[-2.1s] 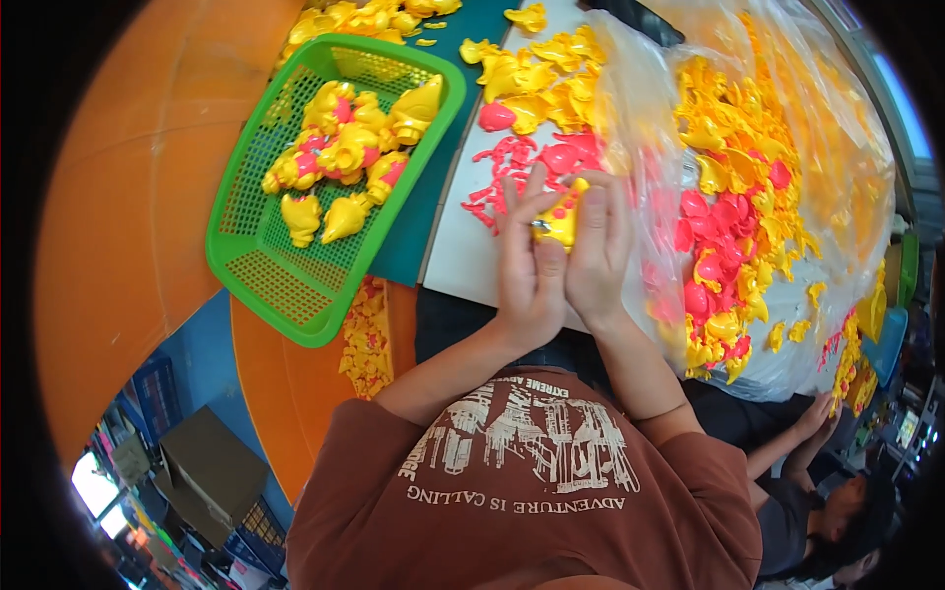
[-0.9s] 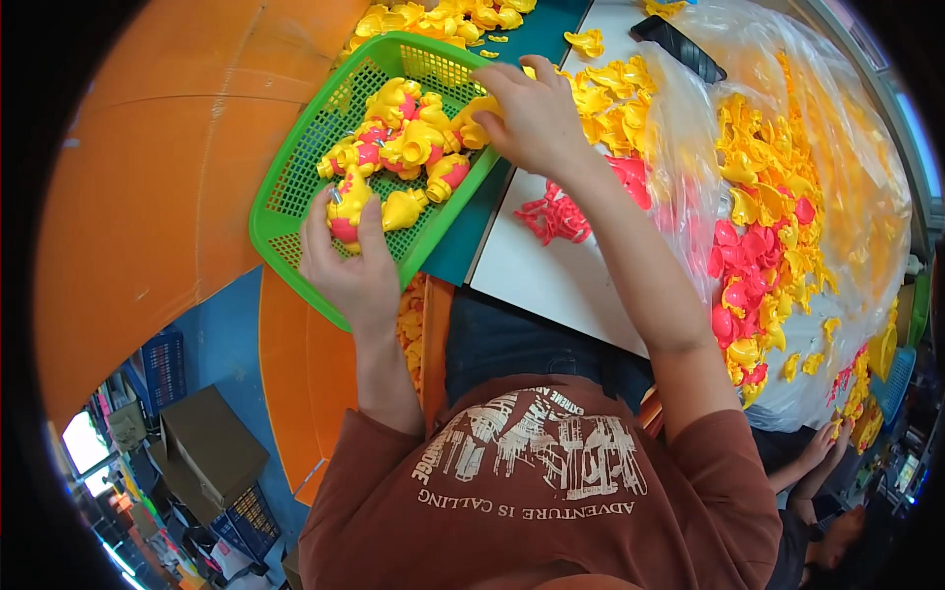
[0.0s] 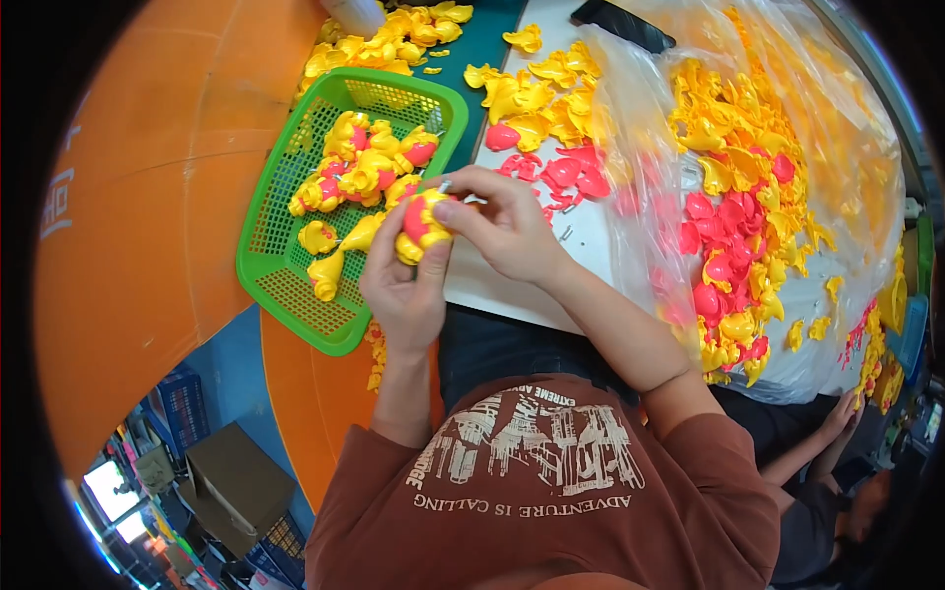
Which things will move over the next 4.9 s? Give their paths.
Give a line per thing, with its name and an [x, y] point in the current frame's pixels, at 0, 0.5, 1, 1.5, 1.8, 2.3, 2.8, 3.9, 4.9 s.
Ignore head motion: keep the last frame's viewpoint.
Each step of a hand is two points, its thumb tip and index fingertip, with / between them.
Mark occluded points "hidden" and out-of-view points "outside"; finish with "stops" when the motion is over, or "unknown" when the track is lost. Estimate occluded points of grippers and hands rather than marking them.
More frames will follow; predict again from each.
assembled yellow and pink toy dinosaur: [422, 224] [330, 239] stops
yellow toy half shell: hidden hidden hidden [528, 169] [509, 197] [546, 229] [555, 237] [499, 227] [545, 229]
small metal pin: hidden hidden hidden hidden hidden [567, 207] [571, 209] [476, 204] [519, 212]
pink toy belly piece: hidden hidden hidden hidden hidden hidden [571, 174] [563, 179] [528, 245]
left hand: [444, 241]/[404, 198] [521, 234]/[511, 205] [529, 244]/[523, 222] [520, 216]/[526, 191] [498, 197]/[510, 189] [538, 216]/[536, 212] [547, 222]/[545, 219] [460, 205]/[505, 199] [492, 210]/[548, 200]
right hand: [442, 211]/[431, 189] [633, 158]/[627, 142] [614, 137]/[608, 122] [558, 202]/[555, 190] [577, 242]/[564, 230] [575, 217]/[566, 193] [579, 216]/[575, 194] [561, 168]/[570, 175] [543, 264]/[544, 251]

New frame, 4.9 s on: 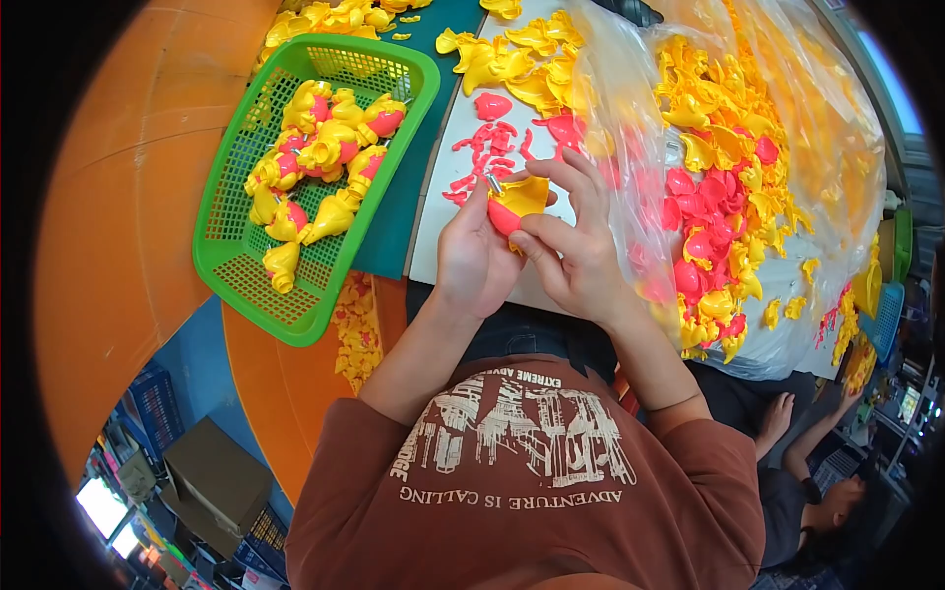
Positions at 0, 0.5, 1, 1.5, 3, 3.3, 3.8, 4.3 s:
yellow toy half shell: [521, 201] [480, 205] [497, 200] [519, 201] [478, 197] [503, 186] [516, 188] [513, 210]
small metal pin: [493, 183] [453, 183] [471, 174] [495, 164] [450, 170] [489, 160] [501, 167] [515, 174]
pink toy belly piece: [503, 218] [459, 212] [471, 204] [493, 202] [455, 202] [491, 192] [509, 203] [518, 218]
thin pink toy spine strip: hidden hidden [532, 146] [566, 184] [474, 172] hidden hidden hidden
yellow toy half shell: hidden hidden hidden hidden [574, 82] [525, 190] [546, 199] [536, 206]
left hand: [464, 180]/[526, 170] [427, 183]/[489, 183] [436, 172]/[500, 176] [459, 160]/[527, 165] [425, 175]/[480, 173] [460, 163]/[523, 158] [456, 172]/[510, 160] [470, 184]/[517, 171]
right hand: [521, 239]/[522, 224] [553, 169]/[553, 156] [552, 160]/[534, 138] [571, 192]/[567, 173] [583, 82]/[584, 64] [562, 172]/[552, 141] [536, 243]/[549, 175] [532, 250]/[539, 181]

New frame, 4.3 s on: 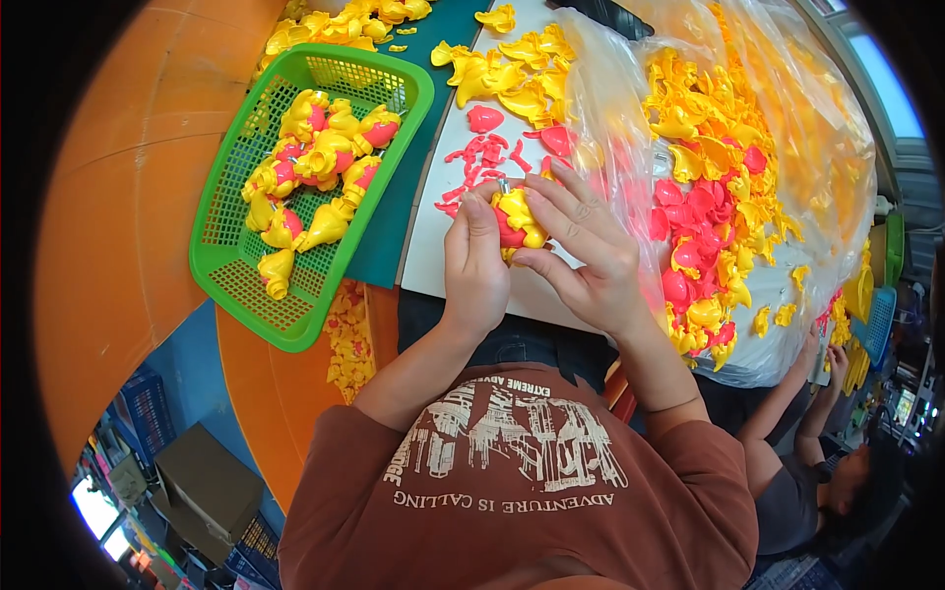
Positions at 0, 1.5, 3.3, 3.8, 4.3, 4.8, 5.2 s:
yellow toy half shell: [502, 221] [530, 221] [514, 217] [513, 225] [513, 218] [524, 211] [519, 217]
small metal pin: [503, 186] [505, 216] [517, 171] [512, 183] [511, 188] [507, 216] [503, 227]
pink toy belly piece: [506, 229] hidden [525, 217] [513, 217] [512, 226] hidden hidden
yellow toy half shell: [524, 217] [541, 239] [542, 216] [539, 219] [537, 218] [534, 226] [528, 232]
left hand: [460, 195]/[507, 183] [530, 246]/[533, 200] [510, 208]/[515, 187] [527, 223]/[525, 188] [532, 237]/[527, 191] [534, 231]/[523, 188] [530, 246]/[518, 198]
right hand: [520, 260]/[526, 193] [567, 197]/[538, 179] [542, 229]/[519, 166] [538, 259]/[520, 175] [535, 263]/[523, 169] [547, 180]/[512, 176] [569, 191]/[535, 212]

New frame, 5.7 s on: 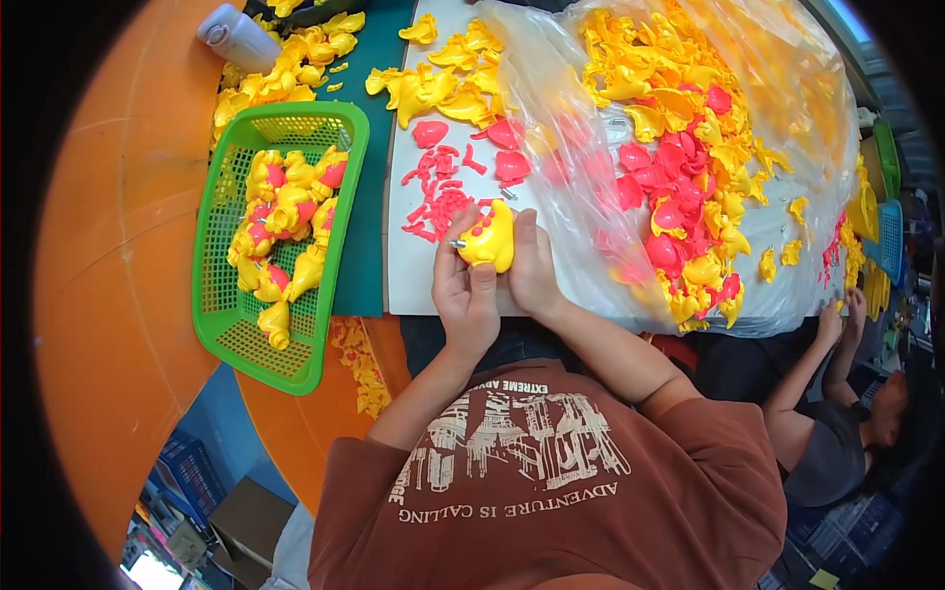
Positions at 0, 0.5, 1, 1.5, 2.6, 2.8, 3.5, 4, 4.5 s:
yellow toy half shell: [477, 233] [254, 240] [277, 261] stops
thin pink toy spine strip: [481, 224] [261, 218] hidden hidden hidden hidden hidden hidden hidden
yellow toy half shell: [493, 243] [264, 236] [285, 261] stops
clear plastic bag of yellow and pink parts: [682, 143] [696, 141] [678, 128] [680, 128] [699, 158] [696, 152] [676, 153] [689, 135] [700, 109]
left hand: [486, 261]/[466, 215] [298, 223]/[242, 224] [579, 261]/[593, 226] [589, 242]/[581, 190] [602, 284]/[618, 229] [603, 295]/[628, 236] [587, 258]/[596, 254] [606, 227]/[606, 226] [662, 219]/[666, 196]
right hand: [531, 204]/[485, 230] [582, 107]/[589, 83] [591, 117]/[575, 92] [533, 146]/[519, 97] [707, 313]/[750, 304] [652, 302]/[723, 273] [751, 338]/[749, 337] [833, 219]/[808, 221] [905, 161]/[886, 131]

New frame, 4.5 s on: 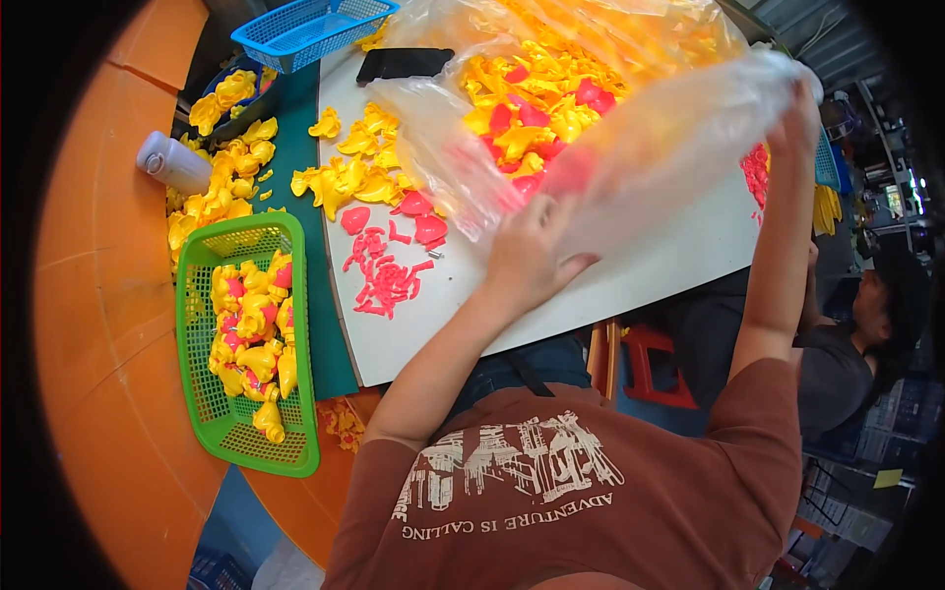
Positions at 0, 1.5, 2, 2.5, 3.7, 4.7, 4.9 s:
clear plastic bag of yellow and pink parts: [583, 118] [582, 134] [578, 146] [570, 141] [547, 151] stops
yellow toy half shell with metal pin: hidden hidden hidden hidden [420, 250] [371, 219] [354, 244]
pink toy belly piece: hidden hidden hidden hidden [419, 228] [448, 238] [482, 256]
left hand: [573, 231]/[570, 209] [506, 257]/[502, 212] [526, 240]/[466, 204] [514, 258]/[469, 215] [387, 238]/[412, 213] [395, 228]/[383, 208] [339, 246]/[350, 224]
right hand: [799, 73]/[772, 55] [715, 161]/[711, 145] [699, 213]/[710, 215] [675, 194]/[688, 186] [433, 235]/[442, 220] [462, 253]/[451, 246] [491, 268]/[482, 266]

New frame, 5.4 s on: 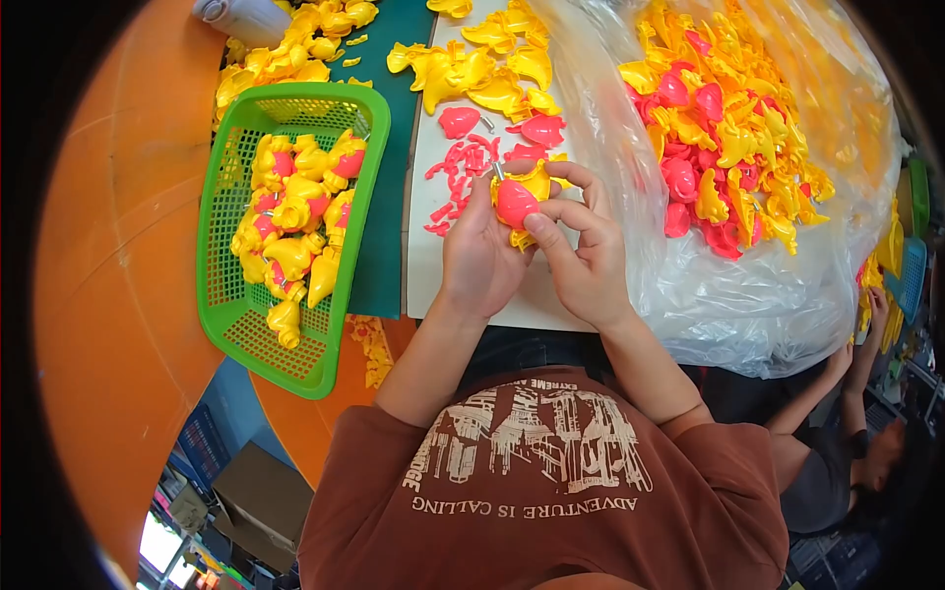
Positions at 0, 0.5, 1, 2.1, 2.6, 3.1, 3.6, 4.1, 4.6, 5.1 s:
yellow toy half shell with metal pin: [524, 196] [516, 205] [526, 201] [521, 223] [509, 209] [501, 208] [459, 207] [490, 206] [502, 196] [499, 211]
pink toy belly piece: [517, 204] [537, 200] [517, 213] [527, 133] [539, 136] [545, 176] [550, 169] [495, 197] [490, 213] [483, 227]
left hand: [471, 179]/[526, 161] [466, 182]/[527, 161] [466, 185]/[528, 165] [469, 184]/[528, 188] [457, 174]/[529, 175] [446, 177]/[518, 174] [409, 187]/[467, 174] [437, 180]/[503, 157] [444, 187]/[502, 162] [441, 196]/[495, 173]
right hand: [529, 224]/[530, 215] [550, 221]/[544, 210] [535, 233]/[532, 223] [531, 163]/[527, 150] [553, 159]/[542, 147] [551, 211]/[558, 198] [549, 191]/[556, 168] [517, 221]/[509, 210] [512, 231]/[509, 222] [507, 245]/[498, 232]

